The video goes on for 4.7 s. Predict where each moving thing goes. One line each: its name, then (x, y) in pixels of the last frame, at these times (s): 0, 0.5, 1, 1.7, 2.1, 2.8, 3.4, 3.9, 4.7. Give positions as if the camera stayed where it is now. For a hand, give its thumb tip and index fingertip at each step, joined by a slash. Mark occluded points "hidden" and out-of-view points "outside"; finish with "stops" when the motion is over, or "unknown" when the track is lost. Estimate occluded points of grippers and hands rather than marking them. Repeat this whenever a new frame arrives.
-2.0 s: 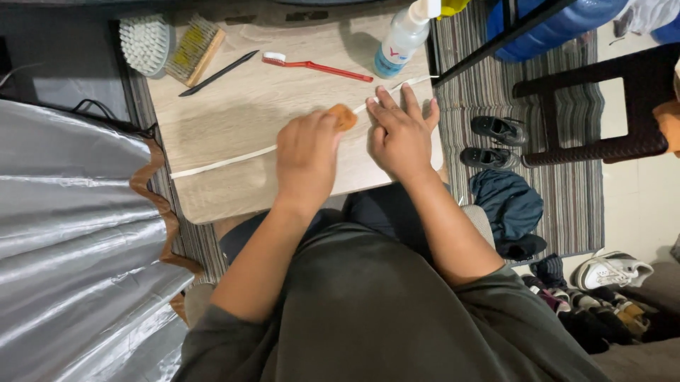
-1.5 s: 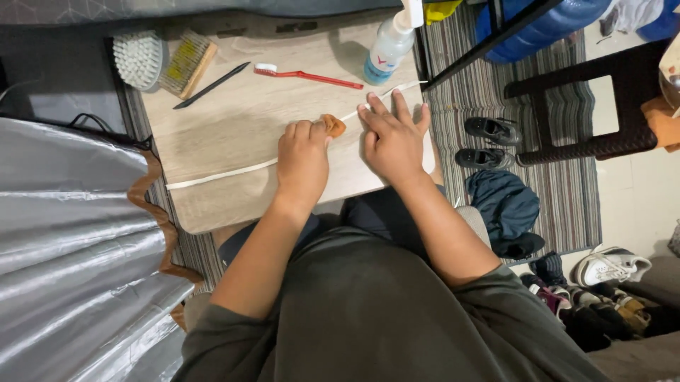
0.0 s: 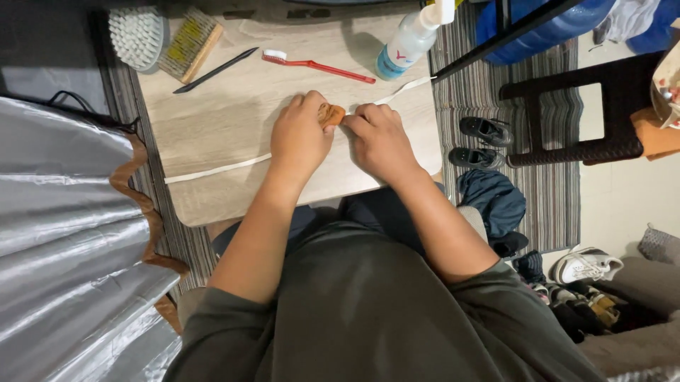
orange cleaning cloth: (330, 115) (330, 113) (330, 113) (329, 114) (329, 113) (329, 114) (329, 113) (329, 113) (303, 105)
white shoelace: (346, 115) (342, 119) (341, 122) (341, 122) (341, 122) (341, 122) (340, 122) (340, 119) (333, 135)
left hand: (331, 129)/(323, 109) (333, 123)/(317, 104) (331, 123)/(316, 104) (333, 122)/(317, 103) (324, 123)/(315, 104) (324, 126)/(315, 105) (326, 125)/(316, 102) (324, 125)/(315, 102) (318, 106)/(299, 84)
right hand: (360, 129)/(345, 124) (363, 127)/(347, 127) (368, 132)/(382, 132) (365, 138)/(347, 128) (363, 144)/(350, 130) (363, 165)/(374, 165) (364, 136)/(354, 128) (369, 124)/(367, 118) (375, 139)/(385, 142)

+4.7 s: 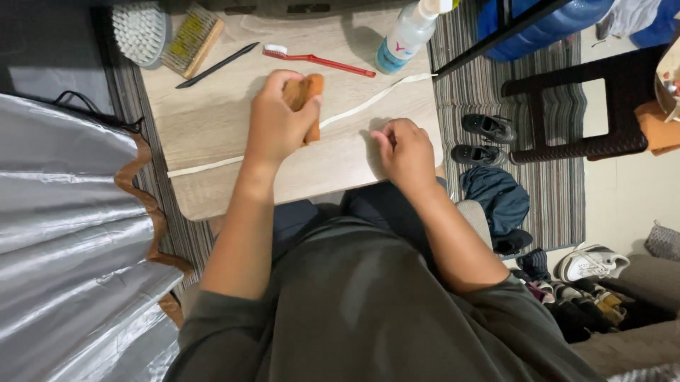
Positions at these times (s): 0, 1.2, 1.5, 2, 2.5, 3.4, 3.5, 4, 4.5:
orange cleaning cloth: (304, 99) (287, 154) (340, 110) (317, 116) (278, 130) (302, 118) (289, 124) (274, 109) (319, 123)
left hand: (319, 100)/(300, 79) (290, 153)/(274, 135) (356, 111)/(358, 105) (346, 127)/(348, 111) (302, 141)/(305, 128) (322, 137)/(330, 120) (309, 143)/(316, 126) (269, 125)/(274, 105) (318, 161)/(328, 138)
right hand: (377, 134)/(386, 137) (361, 142)/(359, 119) (372, 129)/(368, 100) stops

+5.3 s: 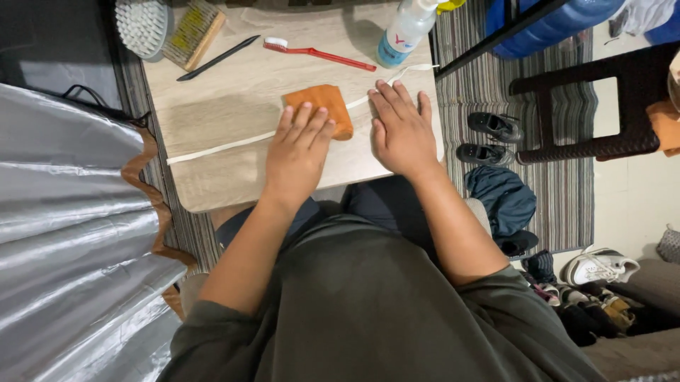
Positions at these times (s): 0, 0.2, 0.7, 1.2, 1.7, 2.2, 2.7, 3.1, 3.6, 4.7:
orange cleaning cloth: (319, 112) (321, 115) (318, 113) (290, 125) (282, 119) stops
white shoelace: (271, 135) (271, 135) (289, 127) (319, 114) (312, 112) stops
spray bottle with blue label: (406, 32) (406, 32) (406, 32) (406, 32) (406, 32) (407, 24) (390, 173) (367, 171) (372, 169) (427, 64)
left hand: (326, 136)/(333, 121) (330, 144)/(332, 128) (363, 139)/(347, 104) (330, 148)/(314, 116) (324, 145)/(303, 107) (313, 142)/(302, 106) stops
right hand: (376, 123)/(371, 92) (374, 123)/(371, 93) (382, 123)/(374, 107) (380, 122)/(374, 108) (378, 113)/(377, 99) (392, 33)/outside (364, 139)/(362, 130) (333, 139)/(331, 138) (340, 136)/(336, 134) (431, 34)/outside

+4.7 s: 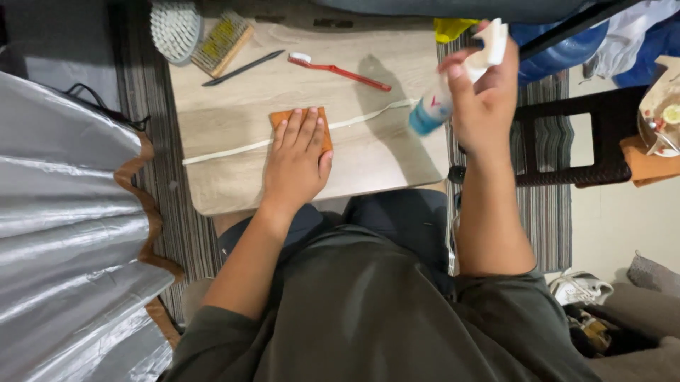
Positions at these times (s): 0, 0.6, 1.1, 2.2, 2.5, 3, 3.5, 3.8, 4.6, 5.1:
spray bottle with blue label: (448, 90) (430, 43) stops
red toothbrush: (340, 71) (340, 71) (340, 71) (355, 152) (360, 147) (348, 154) (344, 154) (361, 144) (374, 137) (366, 143)
right hand: (456, 64)/(481, 29) (439, 23)/outside (368, 77)/(366, 68) (357, 168)/(349, 147) (362, 161)/(360, 145) (354, 169)/(350, 156) (350, 168)/(344, 156) (365, 158)/(362, 147) (379, 151)/(374, 139) (372, 159)/(369, 148)

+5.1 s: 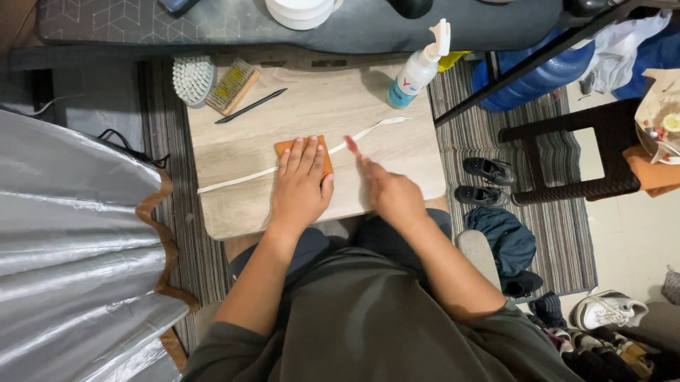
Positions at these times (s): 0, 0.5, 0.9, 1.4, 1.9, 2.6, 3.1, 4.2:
red toothbrush: (364, 166) (350, 174) (371, 158) (377, 156) (357, 168) (354, 170) (349, 173) (375, 155)
right hand: (370, 179)/(367, 170) (358, 187)/(351, 176) (376, 173)/(371, 160) (383, 169)/(378, 157) (364, 182)/(358, 172) (360, 183)/(356, 172) (358, 187)/(349, 175) (381, 166)/(376, 155)

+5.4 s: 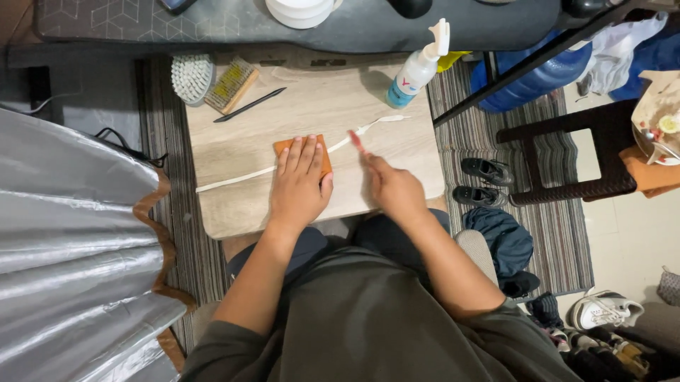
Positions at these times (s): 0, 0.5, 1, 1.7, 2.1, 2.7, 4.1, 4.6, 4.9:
red toothbrush: (367, 160) (349, 173) (360, 164) (360, 162) (368, 157) (358, 164) (366, 161) (346, 172) (354, 169)
right hand: (371, 171)/(368, 162) (351, 182)/(346, 172) (368, 180)/(361, 169) (368, 178)/(360, 165) (373, 170)/(371, 160) (363, 175)/(359, 165) (370, 174)/(366, 162) (349, 186)/(350, 173) (356, 181)/(358, 175)

